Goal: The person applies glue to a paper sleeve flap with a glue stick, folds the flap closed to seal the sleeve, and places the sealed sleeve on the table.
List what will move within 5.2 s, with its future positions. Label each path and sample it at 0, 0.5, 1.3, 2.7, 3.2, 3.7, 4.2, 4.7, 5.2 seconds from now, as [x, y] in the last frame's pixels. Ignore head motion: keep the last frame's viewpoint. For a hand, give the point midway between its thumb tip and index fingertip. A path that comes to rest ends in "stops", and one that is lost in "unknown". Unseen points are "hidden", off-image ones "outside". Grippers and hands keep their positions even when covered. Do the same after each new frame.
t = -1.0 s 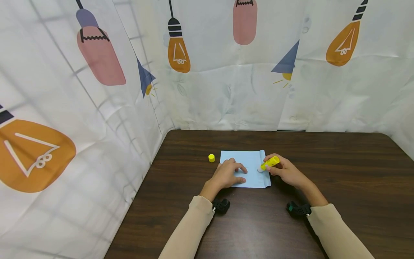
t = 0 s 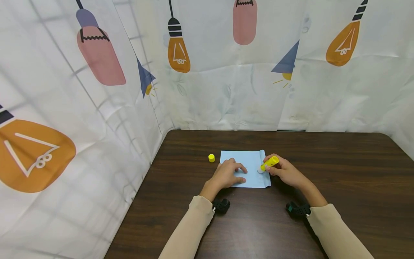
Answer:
yellow glue stick: [268, 165] [268, 165] [268, 166] [267, 170] [266, 171] stops
right hand: [260, 167] [260, 167] [259, 168] [258, 171] [258, 173] stops

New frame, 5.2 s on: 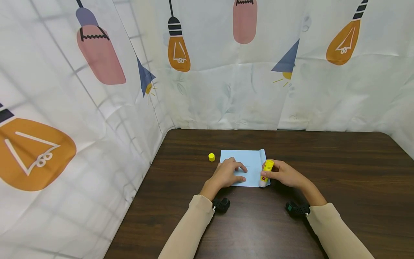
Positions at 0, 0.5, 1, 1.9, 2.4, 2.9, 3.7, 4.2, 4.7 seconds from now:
yellow glue stick: [267, 173] [267, 170] [267, 168] [268, 165] stops
right hand: [258, 175] [258, 171] [259, 169] stops

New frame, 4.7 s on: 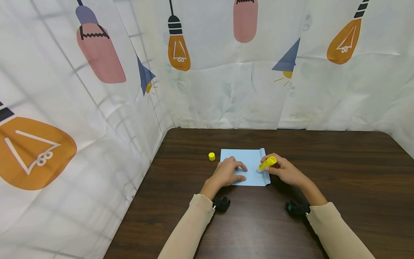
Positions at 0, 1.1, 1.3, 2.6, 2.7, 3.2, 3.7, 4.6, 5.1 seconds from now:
yellow glue stick: [267, 164] [267, 168] [267, 169] [267, 173] [267, 173] [267, 173] [267, 169] [268, 164] [269, 162]
right hand: [259, 166] [258, 171] [258, 172] [259, 176] [259, 176] [258, 176] [258, 172] [259, 167] [260, 165]

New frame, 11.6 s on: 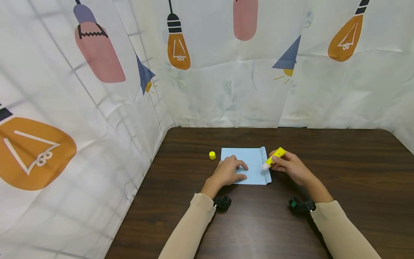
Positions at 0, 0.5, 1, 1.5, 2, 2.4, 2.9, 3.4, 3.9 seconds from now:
yellow glue stick: [274, 158] [282, 154] [287, 154] [289, 154] stops
left hand: [242, 175] [242, 175] [249, 175] [256, 174] [262, 172] [264, 171] [266, 174] [266, 173] [262, 172]
right hand: [266, 158] [275, 152] [281, 151] [284, 151] stops

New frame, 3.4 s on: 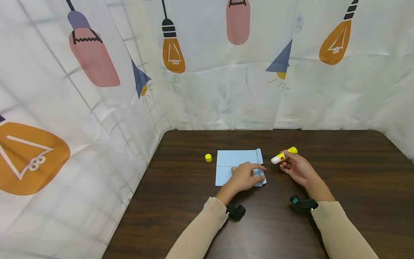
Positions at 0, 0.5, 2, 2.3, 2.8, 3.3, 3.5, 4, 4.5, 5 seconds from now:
left hand: [261, 175] [257, 174] [250, 177] stops

